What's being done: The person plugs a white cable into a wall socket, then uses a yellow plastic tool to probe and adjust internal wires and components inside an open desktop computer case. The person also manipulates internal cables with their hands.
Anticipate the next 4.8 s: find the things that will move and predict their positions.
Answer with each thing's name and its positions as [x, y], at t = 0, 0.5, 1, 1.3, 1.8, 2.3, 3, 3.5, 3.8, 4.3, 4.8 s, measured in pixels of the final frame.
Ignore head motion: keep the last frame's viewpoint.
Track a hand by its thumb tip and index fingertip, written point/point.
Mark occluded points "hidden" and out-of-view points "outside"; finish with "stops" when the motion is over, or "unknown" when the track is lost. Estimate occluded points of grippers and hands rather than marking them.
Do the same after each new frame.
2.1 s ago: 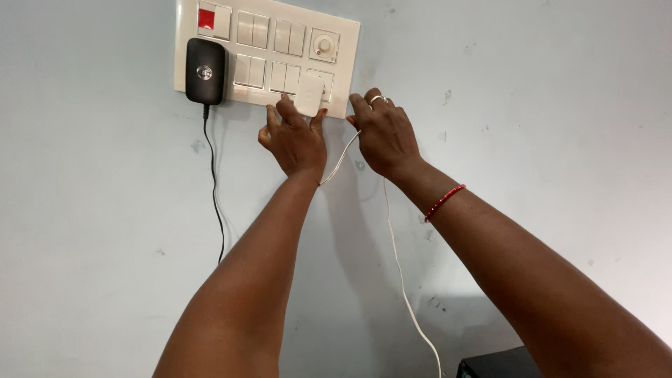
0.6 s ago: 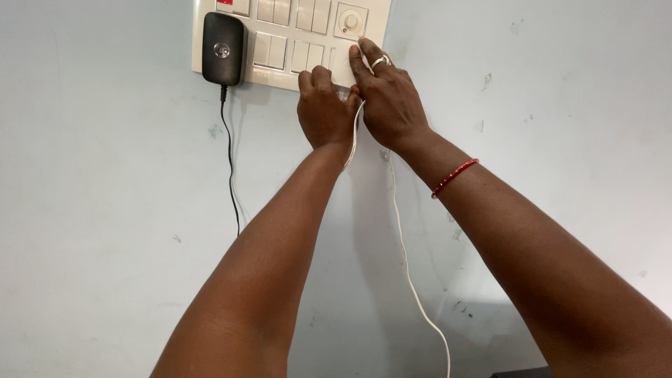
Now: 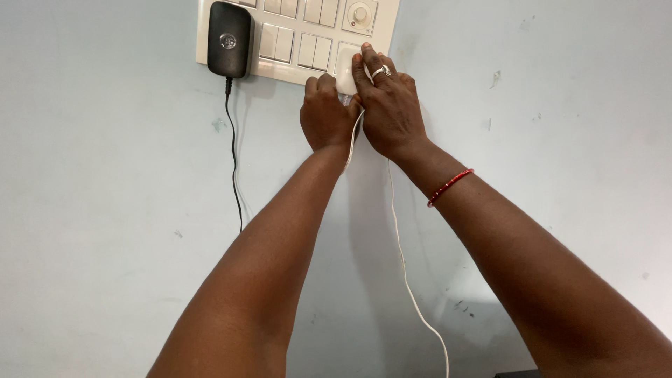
white charger cable with plug: [354, 136] [360, 155] [401, 183] [405, 210] [431, 250] [379, 227] [430, 250] [407, 214] [439, 206] [456, 262] [422, 225]
left hand: [360, 99]/[336, 91] [341, 117]/[330, 95] [397, 168]/[396, 162] [396, 196]/[367, 217] [415, 237]/[406, 246] [307, 214]/[296, 229] [393, 235]/[360, 257] [317, 242]/[297, 255] [454, 248]/[422, 232] [499, 257]/[472, 250] [365, 224]/[352, 257]
right hand: [362, 96]/[358, 55] [377, 117]/[373, 83] [398, 175]/[389, 166] [429, 210]/[419, 204] [439, 251]/[443, 258] [458, 253]/[467, 265] [493, 263]/[483, 269] [525, 257]/[515, 268] [491, 252]/[487, 261] [496, 249]/[492, 252] [532, 238]/[524, 240]

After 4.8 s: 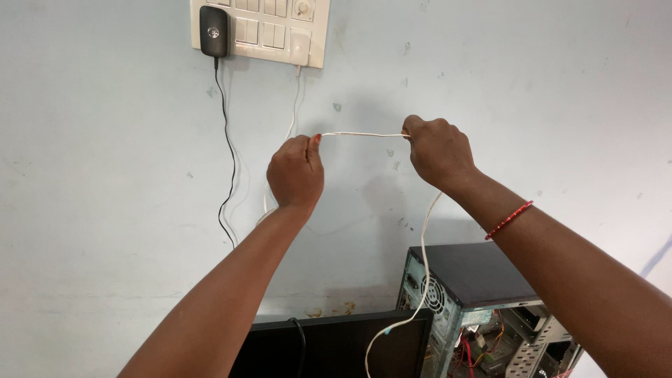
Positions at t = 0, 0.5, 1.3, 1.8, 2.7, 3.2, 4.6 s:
white charger cable with plug: [352, 133] [344, 132] [390, 149] [378, 134] [398, 167] [421, 177] [465, 167]
left hand: [316, 134]/[312, 158] [294, 144]/[294, 161] [379, 157]/[372, 151] [338, 141]/[342, 139] [344, 165]/[349, 145] [365, 173]/[363, 147] [435, 179]/[427, 142]
right hand: [414, 135]/[413, 138] [430, 125]/[430, 131] [419, 123]/[420, 128] [441, 128]/[444, 135] [503, 161]/[510, 142] [527, 172]/[532, 146] [570, 183]/[568, 158]

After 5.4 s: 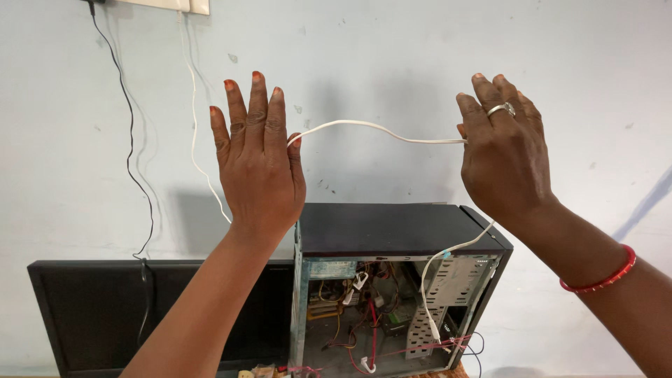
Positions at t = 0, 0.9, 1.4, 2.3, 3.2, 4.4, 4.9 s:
white charger cable with plug: [341, 122] [377, 150] [390, 157] [451, 160] [432, 220] [524, 164] [524, 254]
left hand: [296, 133]/[278, 89] [331, 142]/[315, 105] [361, 142]/[348, 105] [397, 142]/[385, 111] [509, 167]/[502, 148] [507, 168]/[495, 155] [579, 190]/[572, 164]
right hand: [464, 125]/[465, 99] [491, 142]/[489, 119] [495, 139]/[492, 115] [556, 154]/[551, 133] [569, 139]/[561, 118] [591, 156]/[588, 137] [589, 162]/[587, 141]

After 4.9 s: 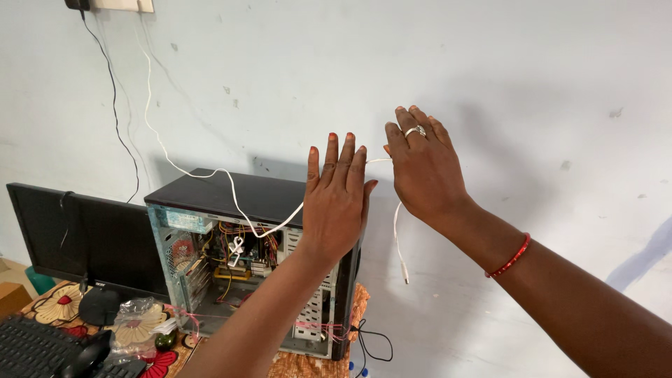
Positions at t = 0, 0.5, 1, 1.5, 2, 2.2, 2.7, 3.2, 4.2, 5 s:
white charger cable with plug: [273, 230] [266, 241] [283, 238] [302, 228] [312, 225] [311, 227] [308, 230] [320, 222] [340, 206] [339, 211]
left hand: [371, 178]/[360, 148] [361, 165]/[359, 161] [360, 158]/[362, 155] [365, 152]/[368, 145] [369, 153]/[373, 149] [368, 152]/[371, 148] [362, 145]/[362, 137] [364, 141]/[364, 135] [372, 142]/[372, 135] [374, 157]/[372, 151]
right hand: [389, 149]/[392, 126] [382, 152]/[386, 129] [409, 155]/[413, 133] [437, 157]/[436, 139] [442, 160]/[441, 145] [438, 162]/[436, 146] [428, 146]/[425, 133] [427, 141]/[423, 132] [413, 137]/[411, 130] [413, 130]/[409, 127]

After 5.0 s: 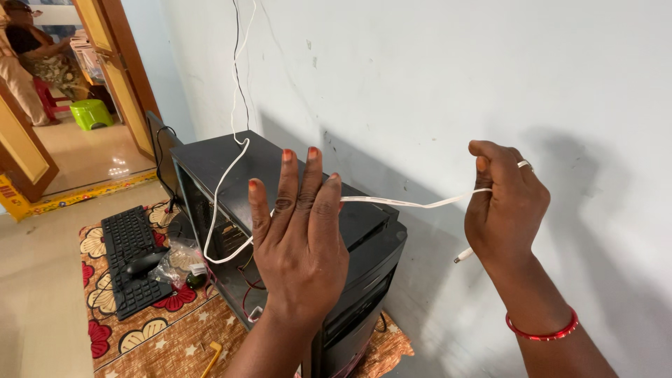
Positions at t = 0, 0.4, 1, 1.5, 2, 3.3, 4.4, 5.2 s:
white charger cable with plug: [220, 261] [239, 261] [287, 242] [295, 256] [291, 264] [280, 259] [265, 263] [263, 261]
left hand: [328, 192]/[333, 182] [333, 207]/[335, 191] [346, 206]/[344, 192] [352, 235]/[353, 223] [350, 249]/[351, 240] [391, 280]/[387, 266] [401, 269]/[402, 254] [394, 258]/[398, 243]
right hand: [486, 157]/[475, 149] [484, 152]/[472, 152] [465, 147]/[455, 145] [451, 168]/[440, 168] [433, 187]/[421, 185] [422, 215]/[405, 217] [397, 251]/[395, 257] [384, 254]/[386, 260]

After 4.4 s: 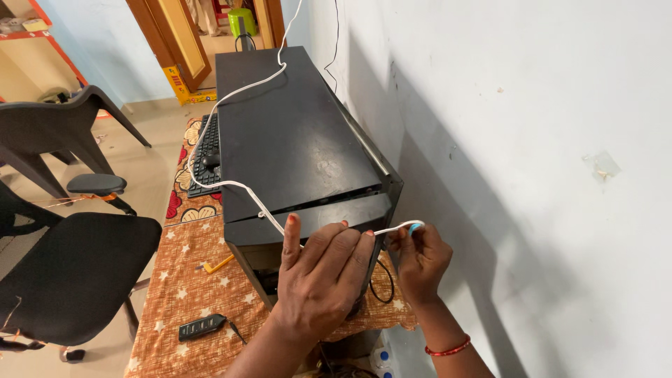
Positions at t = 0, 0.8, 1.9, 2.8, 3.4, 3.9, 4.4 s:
left hand: [359, 246]/[366, 229] [349, 230]/[360, 214] [312, 219]/[327, 203] [301, 220]/[318, 203] [327, 224]/[328, 205] [332, 218]/[310, 188] [325, 230]/[256, 181]
right hand: [402, 226]/[398, 232] [383, 224]/[383, 231] [413, 153]/[401, 144] [383, 184]/[386, 185] [377, 198]/[368, 195] [362, 199]/[370, 181] [331, 216]/[350, 152]

